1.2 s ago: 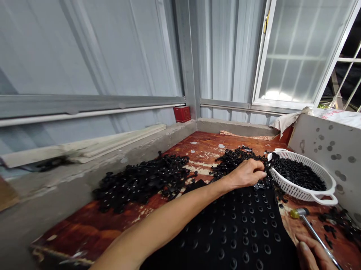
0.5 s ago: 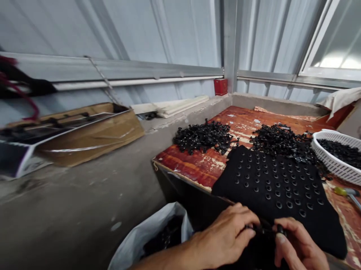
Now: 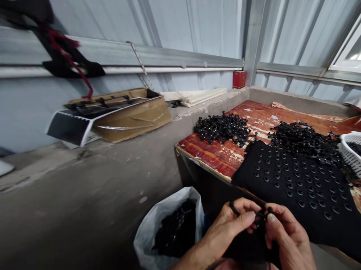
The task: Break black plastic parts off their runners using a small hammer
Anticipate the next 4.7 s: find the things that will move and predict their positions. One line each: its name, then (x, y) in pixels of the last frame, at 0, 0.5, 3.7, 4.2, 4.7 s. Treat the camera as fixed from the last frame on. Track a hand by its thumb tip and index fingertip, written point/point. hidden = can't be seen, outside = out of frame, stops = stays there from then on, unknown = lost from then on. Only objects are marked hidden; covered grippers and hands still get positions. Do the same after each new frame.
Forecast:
small hammer with yellow head: outside outside outside (329, 195) (272, 177)
black plastic runner with parts: (257, 218) (253, 208) (247, 161) stops
left hand: (257, 219)/(261, 215) (257, 209)/(252, 209) (252, 163)/(248, 161) (252, 164)/(248, 160) (254, 166)/(248, 161)
right hand: (270, 213)/(265, 209) (262, 210)/(258, 206) unknown

